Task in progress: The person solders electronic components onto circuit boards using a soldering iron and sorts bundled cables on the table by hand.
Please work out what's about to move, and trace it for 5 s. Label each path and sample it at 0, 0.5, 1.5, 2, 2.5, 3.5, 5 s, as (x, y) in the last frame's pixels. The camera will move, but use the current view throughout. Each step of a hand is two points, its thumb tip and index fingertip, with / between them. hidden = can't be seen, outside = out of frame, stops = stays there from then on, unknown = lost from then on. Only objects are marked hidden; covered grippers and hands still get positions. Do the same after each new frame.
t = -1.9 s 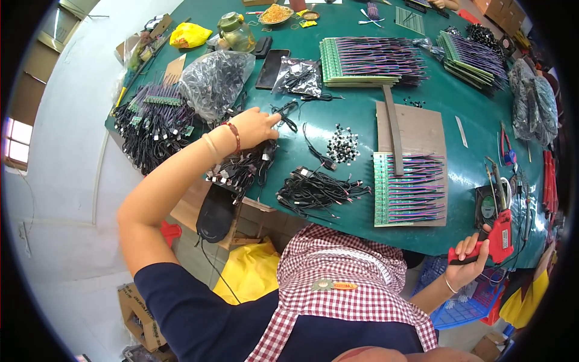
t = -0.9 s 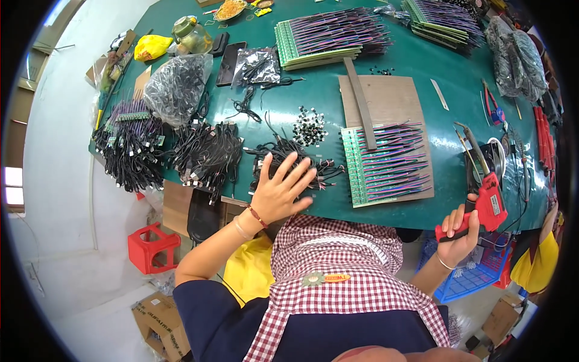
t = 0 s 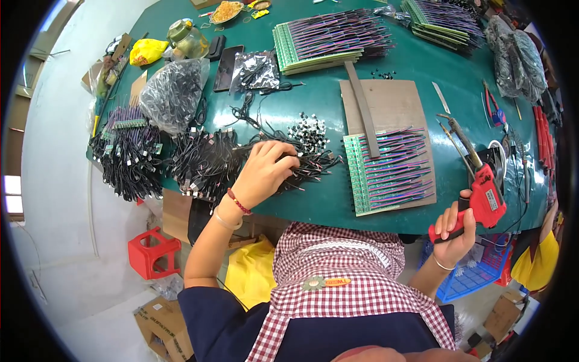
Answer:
red soldering gun: (484, 192) (460, 183) (393, 162) (396, 166) (398, 160) (396, 171) (405, 192)
pile of black cables: (289, 166) (283, 166) (276, 161) stops
left hand: (288, 170)/(292, 165) (281, 149)/(284, 145) (356, 193)/(356, 188) (360, 190)/(352, 195) (364, 195)/(358, 199) (365, 193)/(362, 197) (340, 142)/(339, 140)

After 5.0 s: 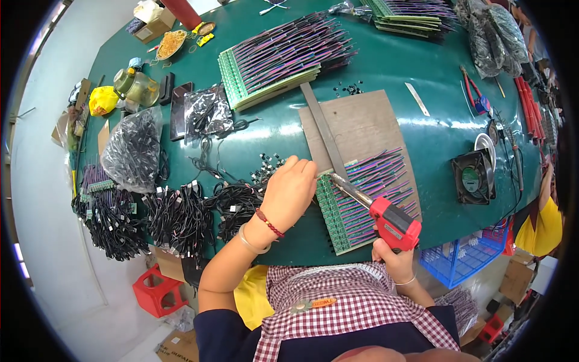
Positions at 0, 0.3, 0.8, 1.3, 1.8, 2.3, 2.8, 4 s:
red soldering gun: (389, 218) (410, 216) (390, 208) (410, 206) (388, 212) (379, 201) (411, 206) (386, 219)
black USB cable: (271, 178) (286, 194) (320, 227) (316, 231) (323, 229) (324, 225) (278, 183) (269, 177)
left hand: (311, 179)/(310, 177) (317, 190)/(317, 187) (342, 242)/(343, 244) (338, 238)/(335, 242) (341, 239)/(340, 239) (338, 244)/(346, 237) (314, 200)/(314, 196) (313, 178)/(311, 177)
right hand: (375, 242)/(377, 238) (384, 245)/(392, 220) (356, 238)/(357, 234) (373, 236)/(382, 209) (353, 238)/(354, 235) (356, 232)/(356, 228) (388, 231)/(391, 211) (372, 243)/(376, 232)

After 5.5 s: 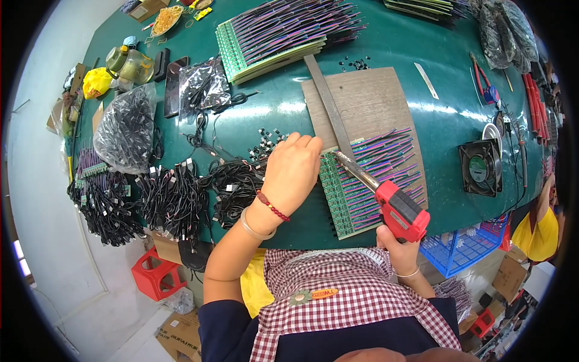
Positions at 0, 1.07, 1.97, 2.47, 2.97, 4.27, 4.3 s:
red soldering gun: (395, 205) (393, 208) (419, 205) (426, 204) (360, 191) (417, 195) (417, 196)
black USB cable: hidden hidden hidden (263, 180) (277, 193) (258, 184) (260, 182)
left hand: (314, 155)/(313, 154) (316, 158)/(316, 154) (304, 183)/(304, 175) (306, 186)/(306, 185) (319, 208)/(314, 214) (314, 174)/(310, 173) (315, 170)/(310, 169)
right hand: (377, 229)/(382, 223) (376, 234)/(381, 221) (396, 225)/(399, 207) (400, 225)/(403, 205) (342, 225)/(352, 195) (390, 220)/(396, 198) (392, 224)/(397, 203)

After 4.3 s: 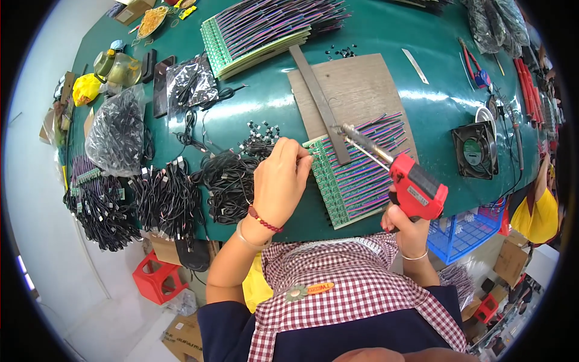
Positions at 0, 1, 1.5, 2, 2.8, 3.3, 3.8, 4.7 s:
red soldering gun: (412, 181) (389, 197) (396, 198) (396, 199) (389, 202) (390, 204) (400, 202) (415, 200)
black USB cable: (252, 175) (257, 169) (257, 167) (256, 167) (254, 165) (254, 161) (253, 162) (269, 165)
left hand: (306, 159)/(302, 159) (306, 155)/(301, 154) (307, 154)/(301, 152) (306, 153)/(300, 152) (308, 152)/(306, 149) (310, 153)/(306, 150) (309, 153)/(305, 150) (297, 192)/(295, 188)
right hand: (388, 210)/(392, 189) (372, 223)/(377, 210) (377, 223)/(381, 217) (378, 224)/(382, 217) (372, 226)/(376, 217) (372, 228)/(375, 217) (378, 225)/(382, 222) (389, 223)/(393, 203)

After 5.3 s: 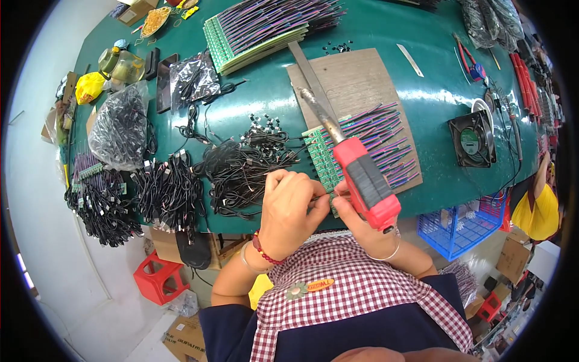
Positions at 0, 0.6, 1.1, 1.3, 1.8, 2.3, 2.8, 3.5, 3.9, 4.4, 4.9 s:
red soldering gun: (361, 176) (379, 164) (385, 166) (383, 167) (380, 180) (388, 168) (385, 178) (410, 176) (396, 189) stops
black USB cable: (261, 197) (265, 206) (270, 207) (272, 206) (272, 206) (266, 196) (272, 203) (250, 181) (249, 176) (246, 171) (246, 172)
left hand: (320, 195)/(319, 195) (329, 196)/(322, 197) (337, 210)/(331, 206) (339, 214)/(337, 208) (335, 209)/(333, 207) (326, 179)/(325, 178) (346, 209)/(348, 201) (306, 148)/(302, 147) (308, 147)/(304, 145) (309, 142)/(304, 143) (308, 140)/(301, 143)
right hand: (336, 204)/(349, 175) (344, 203)/(354, 166) (348, 201)/(360, 166) (351, 207)/(358, 173) (352, 204)/(354, 191) (356, 199)/(357, 196) (360, 207)/(365, 190) (388, 201)/(389, 180) (382, 212)/(382, 199) stops

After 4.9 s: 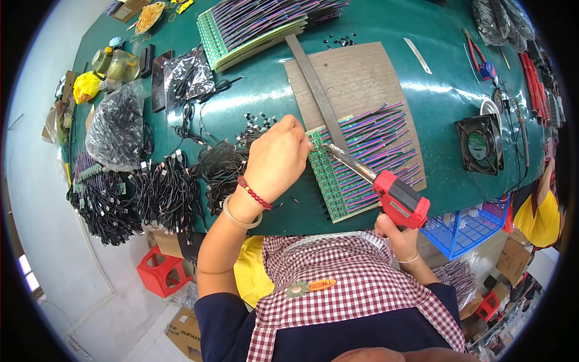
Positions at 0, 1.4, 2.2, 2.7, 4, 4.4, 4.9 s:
red soldering gun: (394, 195) (421, 186) (392, 197) (399, 196) (400, 203) (395, 202) (403, 202)
black USB cable: (242, 174) (247, 186) (246, 172) hidden (250, 176) stops
left hand: (307, 141)/(300, 143) (316, 170)/(312, 166) (310, 143)/(305, 143) unknown
right hand: (379, 218)/(382, 204) (389, 210)/(397, 185) (377, 219)/(381, 204) (378, 222)/(384, 206) (377, 225)/(382, 215) (376, 225)/(380, 215) (380, 224)/(385, 216)

